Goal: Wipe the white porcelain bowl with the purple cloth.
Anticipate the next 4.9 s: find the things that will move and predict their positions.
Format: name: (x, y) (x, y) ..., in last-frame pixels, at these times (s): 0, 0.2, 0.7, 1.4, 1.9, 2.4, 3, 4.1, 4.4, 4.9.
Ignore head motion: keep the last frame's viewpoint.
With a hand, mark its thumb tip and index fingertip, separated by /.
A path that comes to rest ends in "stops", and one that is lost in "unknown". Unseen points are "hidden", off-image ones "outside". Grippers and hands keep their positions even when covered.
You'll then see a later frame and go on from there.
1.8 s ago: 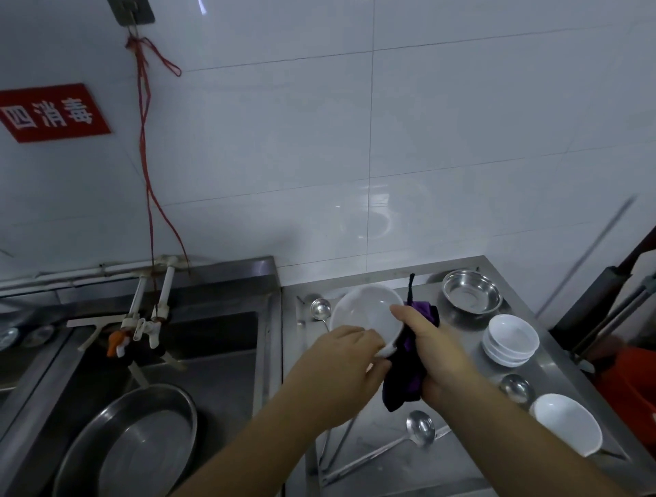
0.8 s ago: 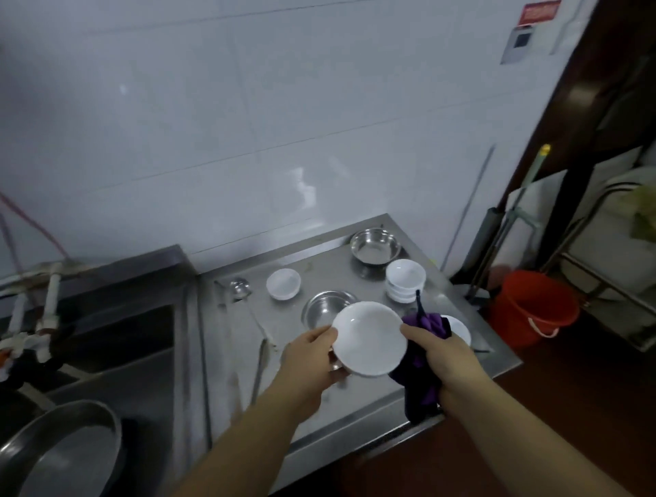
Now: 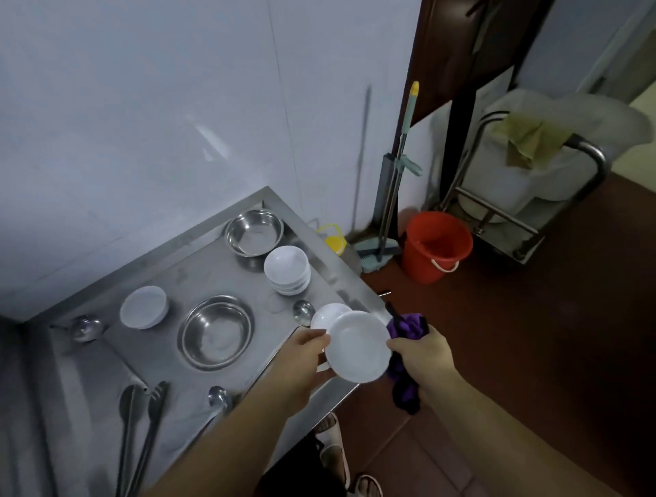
white porcelain bowl: (359, 346) (351, 333) (338, 319) (335, 320) (326, 317) stops
white porcelain bowl: (144, 307) (144, 307) (144, 307) (144, 307) (144, 307) (144, 307) (144, 307) (128, 340) (90, 347) outside
purple cloth with black trim: (406, 354) (393, 338) (367, 308) (368, 301) (307, 282) (212, 337) (166, 345) (165, 339) (93, 340) outside
left hand: (327, 338)/(328, 333) (326, 330)/(327, 325) (315, 326)/(317, 323) (308, 324)/(306, 325) (255, 343)/(249, 342) (166, 396)/(161, 391) (114, 379)/(114, 377) (118, 355)/(124, 355) (82, 362)/(91, 358) outside/(42, 345)
right hand: (387, 343)/(397, 329) (378, 327)/(387, 315) (363, 310)/(364, 300) (359, 304)/(361, 295) (305, 293)/(299, 281) (217, 345)/(214, 336) (162, 351)/(171, 345) (144, 335)/(159, 328) (89, 322)/(87, 323) outside

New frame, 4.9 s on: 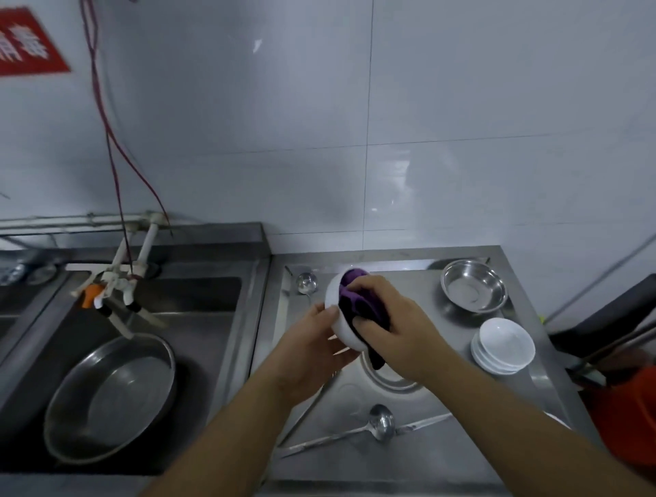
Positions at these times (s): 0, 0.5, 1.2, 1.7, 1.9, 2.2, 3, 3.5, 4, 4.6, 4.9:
white porcelain bowl: (341, 309) (344, 323) (244, 318) (254, 299) (271, 308) (278, 322) (288, 310) (303, 294) (279, 279) (283, 325) (285, 299)
purple cloth with black trim: (364, 307) (366, 304) (276, 351) (286, 327) (324, 368) (322, 357) (313, 365) (324, 352) (332, 334) (270, 257) (335, 268)
left hand: (347, 307)/(354, 308) (358, 317)/(370, 302) (236, 316)/(298, 304) (249, 303)/(290, 278) (267, 325)/(292, 281) (275, 337)/(303, 291) (304, 358)/(292, 270) (269, 298)/(296, 299) (251, 268)/(272, 260) (273, 308)/(292, 293) (271, 305)/(285, 296)
right hand: (358, 318)/(348, 290) (368, 332)/(339, 304) (246, 304)/(249, 313) (267, 283)/(255, 279) (286, 295)/(277, 301) (297, 306)/(296, 321) (283, 289)/(286, 286) (321, 270)/(305, 274) (345, 277)/(323, 300) (266, 277)/(259, 250) (342, 226)/(325, 234)

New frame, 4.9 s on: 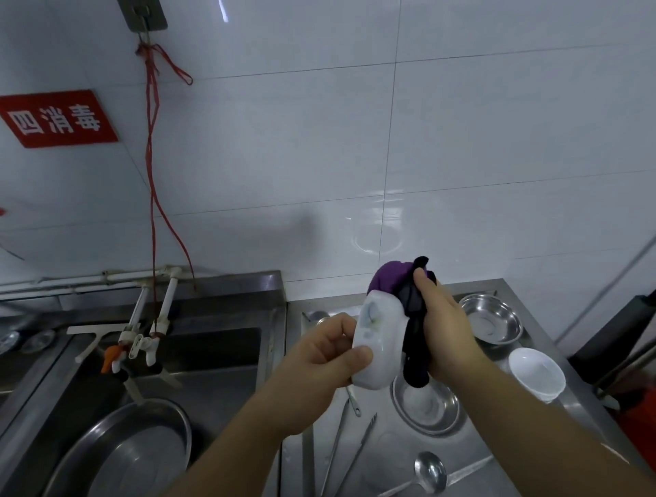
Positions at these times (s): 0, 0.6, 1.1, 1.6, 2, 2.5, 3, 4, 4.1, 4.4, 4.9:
white porcelain bowl: (379, 339) (382, 333) (393, 316) (383, 318) (376, 320) (382, 330) (389, 348) (373, 381) (368, 395) (345, 431) (326, 475)
purple cloth with black trim: (408, 307) (421, 335) (411, 368) (406, 358) (413, 322) (415, 359) (421, 410) (407, 445) (405, 460) outside outside
left hand: (369, 346)/(378, 336) (357, 307)/(372, 302) (390, 355)/(399, 324) (379, 329)/(391, 313) (375, 332)/(390, 314) (398, 361)/(410, 359) (396, 392)/(402, 376) (344, 387)/(352, 379) (339, 398)/(346, 389) (321, 436)/(321, 422) (300, 482)/(303, 465)
right hand: (414, 268)/(392, 276) (400, 281)/(391, 294) (402, 306)/(388, 327) (417, 304)/(401, 307) (412, 309)/(400, 298) (411, 310)/(395, 312) (419, 337)/(393, 354) (413, 369)/(383, 384) (401, 396)/(382, 407) (382, 478)/(383, 483) outside

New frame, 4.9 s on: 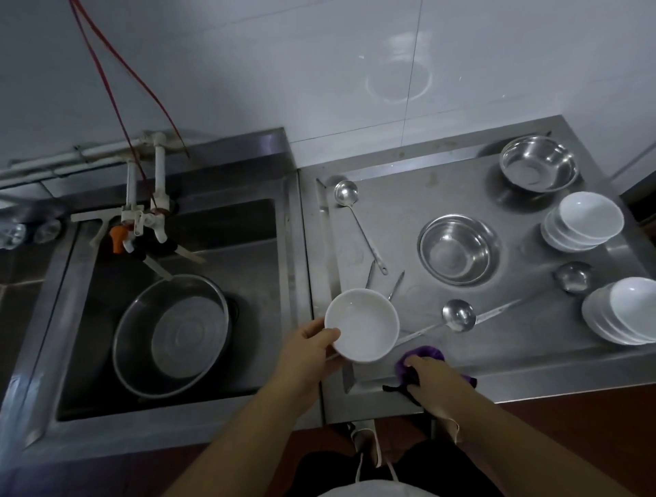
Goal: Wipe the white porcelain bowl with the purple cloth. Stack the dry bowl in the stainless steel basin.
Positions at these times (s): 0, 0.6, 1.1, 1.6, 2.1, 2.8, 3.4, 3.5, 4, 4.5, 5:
white porcelain bowl: (362, 325) (426, 324) outside outside outside (645, 309) (644, 312) (646, 310) (651, 308) outside (623, 117)
purple cloth with black trim: (417, 369) (432, 368) stops
stack of white bowls: (601, 316) (601, 316) hidden hidden hidden hidden hidden hidden hidden outside (610, 157)
left hand: (337, 332)/(339, 318) (399, 331)/(401, 318) (637, 365)/(631, 359) outside outside (626, 315)/(627, 307) (597, 304)/(608, 307) (624, 295)/(621, 301) (621, 289)/(638, 309) (633, 209)/outside (611, 106)/(588, 135)
right hand: (408, 385)/(406, 364) (471, 333)/(465, 323) outside outside outside outside outside outside/(649, 292) outside/(640, 296) outside (643, 94)/(635, 107)

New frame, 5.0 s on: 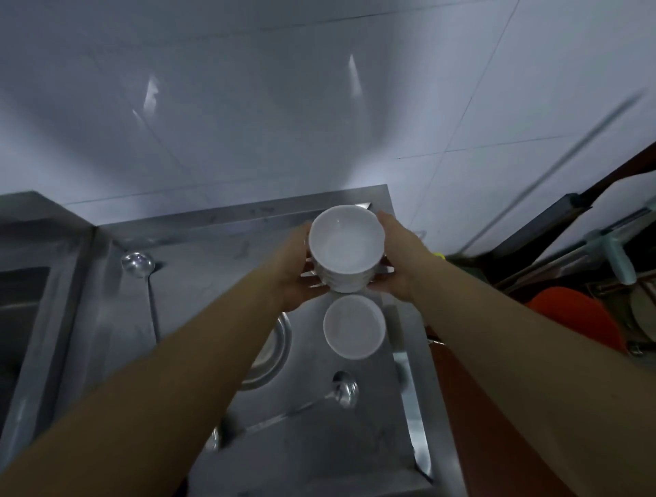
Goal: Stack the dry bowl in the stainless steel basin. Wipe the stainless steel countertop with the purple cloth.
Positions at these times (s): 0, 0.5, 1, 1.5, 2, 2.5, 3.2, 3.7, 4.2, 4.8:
white porcelain bowl: (346, 239) (343, 224) (338, 226) (339, 225) (339, 225) (339, 225) hidden hidden hidden hidden
stack of white bowls: (346, 277) (343, 258) (339, 258) (338, 251) stops
stack of white bowls: (354, 327) (354, 327) (354, 327) (354, 327) (354, 326) (355, 313) (339, 204) (338, 209) stops
left hand: (329, 227)/(332, 246) (337, 213)/(339, 225) (333, 218)/(333, 222) (311, 283)/(319, 295) (324, 319)/(336, 324) (327, 306)/(337, 310) (316, 193)/(320, 198) (317, 201)/(321, 204) (295, 280)/(299, 292) (279, 491)/(269, 466)
right hand: (366, 214)/(358, 229) (367, 200)/(355, 220) (368, 207)/(360, 221) (381, 273)/(372, 287) (378, 306)/(370, 318) (381, 292)/(371, 306) (372, 180)/(364, 200) (368, 187)/(361, 207) (375, 282)/(375, 300) (324, 473)/(338, 441)

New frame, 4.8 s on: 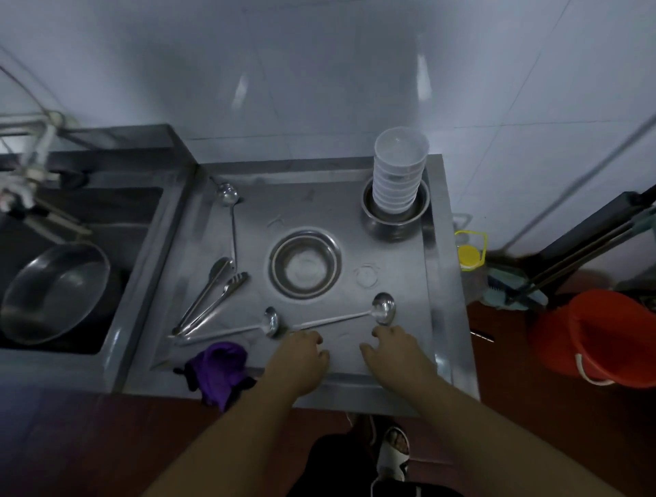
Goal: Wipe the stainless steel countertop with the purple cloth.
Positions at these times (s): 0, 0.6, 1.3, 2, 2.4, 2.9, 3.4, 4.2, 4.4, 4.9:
purple cloth with black trim: (217, 373) (220, 361) (228, 375) (351, 372) (362, 370) (370, 364) (335, 355) (312, 316) (306, 318) (340, 372)
steel ladle: (346, 317) (346, 317) (346, 317) (349, 315) (357, 316) (340, 307) (242, 302) (229, 309) (226, 310) (230, 304)
left hand: (326, 349)/(318, 338) (230, 373)/(232, 362) (194, 347)/(204, 337) (315, 325)/(318, 320) (328, 320)/(329, 320) (321, 317)/(323, 322) (227, 321)/(227, 328) (214, 332)/(216, 331) (213, 335)/(214, 334) (230, 324)/(235, 303)
right hand: (363, 342)/(375, 332) (289, 370)/(302, 357) (220, 385)/(216, 357) (347, 382)/(356, 355) (365, 379)/(370, 354) (368, 373)/(375, 349) (326, 362)/(336, 338) (302, 315)/(314, 299) (290, 316)/(305, 301) (328, 373)/(337, 355)

